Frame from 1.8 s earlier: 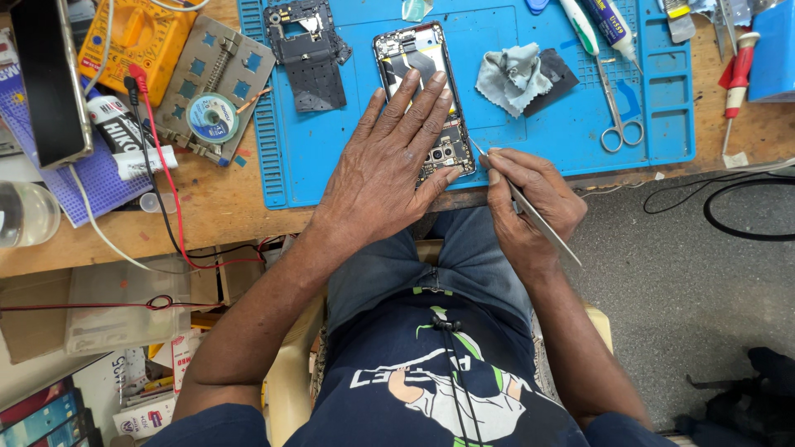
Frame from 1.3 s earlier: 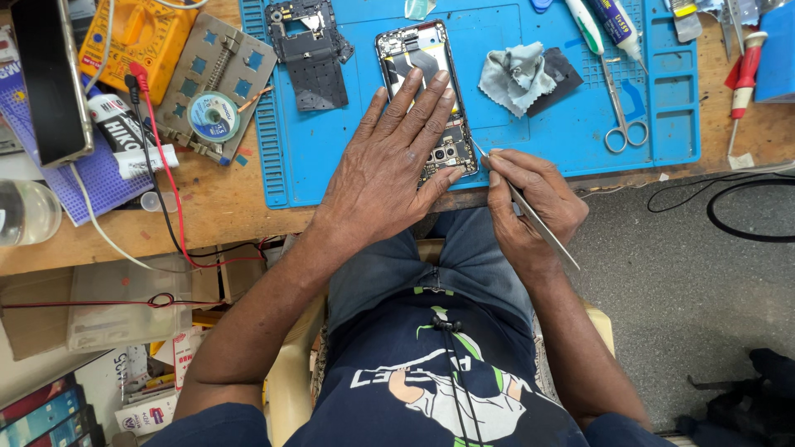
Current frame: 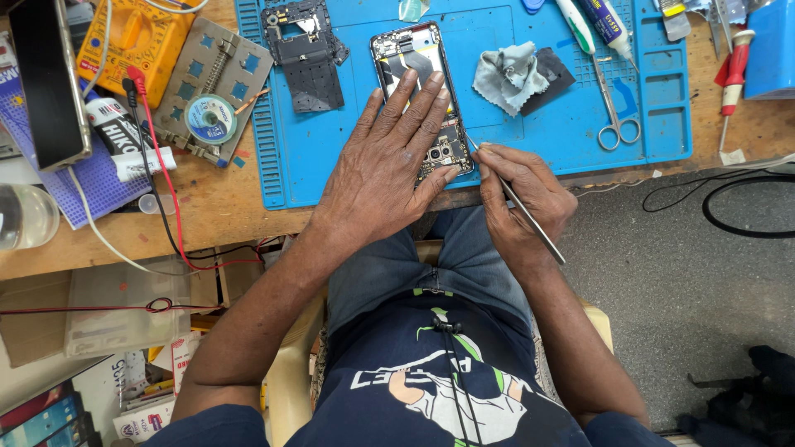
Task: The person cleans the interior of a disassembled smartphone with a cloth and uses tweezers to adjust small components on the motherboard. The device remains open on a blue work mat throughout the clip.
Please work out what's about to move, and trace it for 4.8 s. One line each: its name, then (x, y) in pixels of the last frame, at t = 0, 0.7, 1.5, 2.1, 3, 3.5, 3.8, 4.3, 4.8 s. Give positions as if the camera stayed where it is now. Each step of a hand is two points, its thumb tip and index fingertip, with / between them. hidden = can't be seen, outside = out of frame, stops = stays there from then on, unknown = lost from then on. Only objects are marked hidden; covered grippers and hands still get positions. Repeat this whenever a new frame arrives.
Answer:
left hand: (458, 172)/(441, 96) (459, 172)/(443, 96) (460, 174)/(443, 96) (457, 172)/(441, 96) (461, 122)/(460, 123) (451, 114)/(458, 105) (458, 94)/(452, 94) (416, 286)/(421, 271) (425, 223)/(422, 158)
right hand: (483, 165)/(482, 151) (481, 163)/(482, 149) (490, 168)/(488, 155) (483, 164)/(483, 152) (499, 167)/(502, 156) (511, 170)/(514, 156) (516, 169)/(520, 155) (466, 301)/(460, 290) (507, 184)/(509, 173)

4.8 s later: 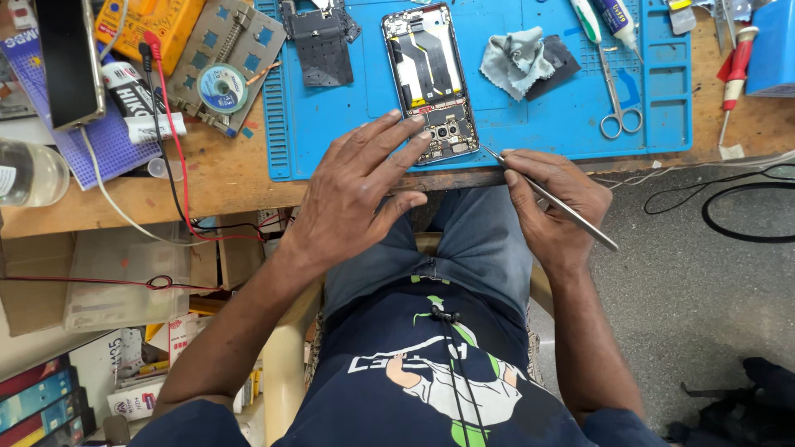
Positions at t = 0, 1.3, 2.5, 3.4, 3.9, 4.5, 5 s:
disassembled smartphone: (430, 84) (429, 77) (428, 83) (397, 72) (368, 62) (402, 107) (403, 105)
left hand: (426, 203)/(426, 138) (441, 165)/(466, 100) (387, 123)/(464, 60) unknown
right hand: (508, 169)/(510, 157) (498, 161)/(503, 151) (562, 216)/(563, 206) (660, 274)/(652, 272) (648, 244)/(646, 234) (515, 153)/(514, 136) (494, 137)/(497, 120)

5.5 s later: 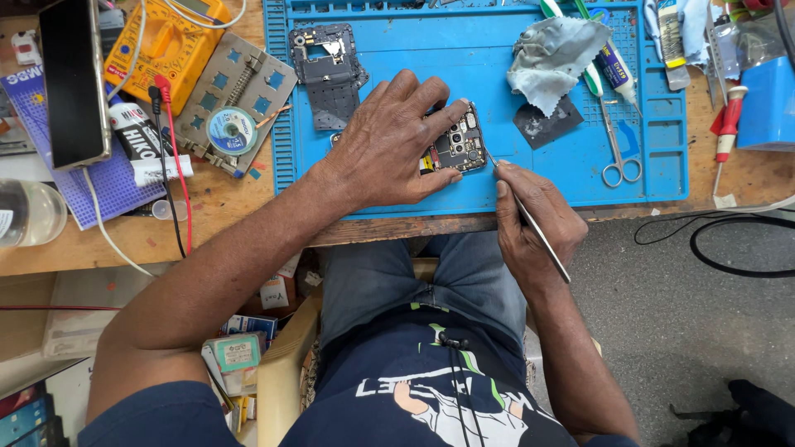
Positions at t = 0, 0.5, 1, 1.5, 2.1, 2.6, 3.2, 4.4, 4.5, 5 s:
light grey cleaning cloth: (554, 61) (554, 61) (547, 57) (527, 175) (507, 139) (516, 161) (517, 137) (508, 126) (510, 120) (527, 170)
right hand: (500, 183)/(502, 168) (577, 147)/(582, 130) (542, 76)/(554, 56) (542, 163)/(528, 145) (487, 119)/(496, 117) (494, 131)/(505, 124) (495, 115)/(504, 109) (494, 99)/(501, 93) (489, 104)/(496, 96) (518, 155)/(521, 144)

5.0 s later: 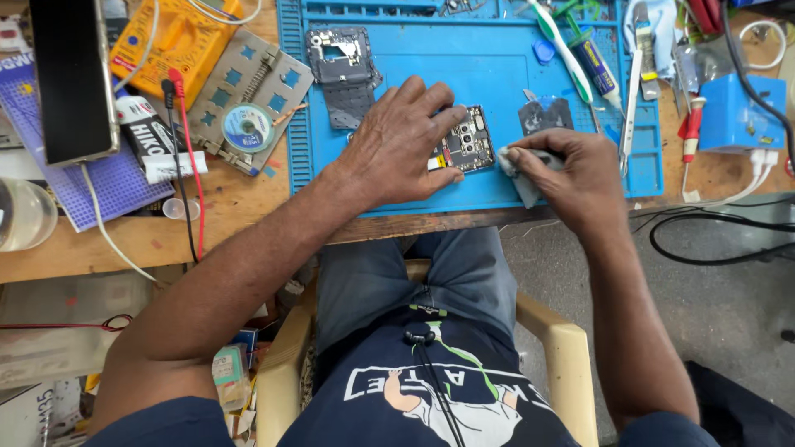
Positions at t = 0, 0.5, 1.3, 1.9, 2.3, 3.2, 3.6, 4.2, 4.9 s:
light grey cleaning cloth: (524, 171) (510, 169) (511, 165) (509, 168) (509, 127) (536, 164) (534, 167) (533, 163) (487, 108)
left hand: (457, 178)/(460, 113) (457, 181)/(461, 113) (460, 179)/(461, 113) (457, 180)/(461, 113) (459, 175)/(459, 111) (465, 93)/(463, 99) (465, 95)/(466, 92) (442, 20)/(420, 21) (449, 184)/(445, 102)
right hand: (516, 157)/(518, 147) (496, 146)/(503, 143) (497, 142)/(505, 143) (495, 143)/(502, 143) (490, 109)/(497, 105) (543, 141)/(547, 138) (538, 144)/(544, 141) (538, 142)/(542, 137) (470, 90)/(472, 86)

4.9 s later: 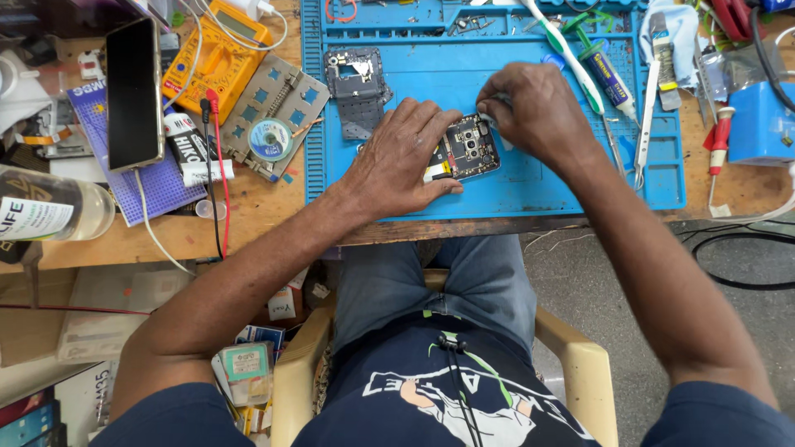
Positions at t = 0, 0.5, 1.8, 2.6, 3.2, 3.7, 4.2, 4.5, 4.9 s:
disassembled smartphone: (431, 155) (431, 155) (452, 151) (457, 156) (457, 155) (459, 148) (452, 142) stops
light grey cleaning cloth: (499, 122) (517, 149) (500, 119) (484, 97) (480, 91) (486, 86) (678, 57) (688, 56) (688, 56)
left hand: (459, 195)/(454, 116) (462, 189)/(452, 113) (435, 124)/(417, 85) (448, 139)/(443, 88) (447, 137)/(438, 87) (451, 130)/(442, 80) (453, 71)/(449, 68) (446, 62)/(443, 66) (448, 46)/(442, 45)
right hand: (482, 105)/(484, 101) (503, 143)/(507, 138) (501, 108)/(499, 93) (470, 85)/(470, 77) (465, 89)/(469, 78) (470, 82)/(479, 73) (677, 54)/(673, 32) (713, 109)/(729, 82) (637, 156)/(657, 131)

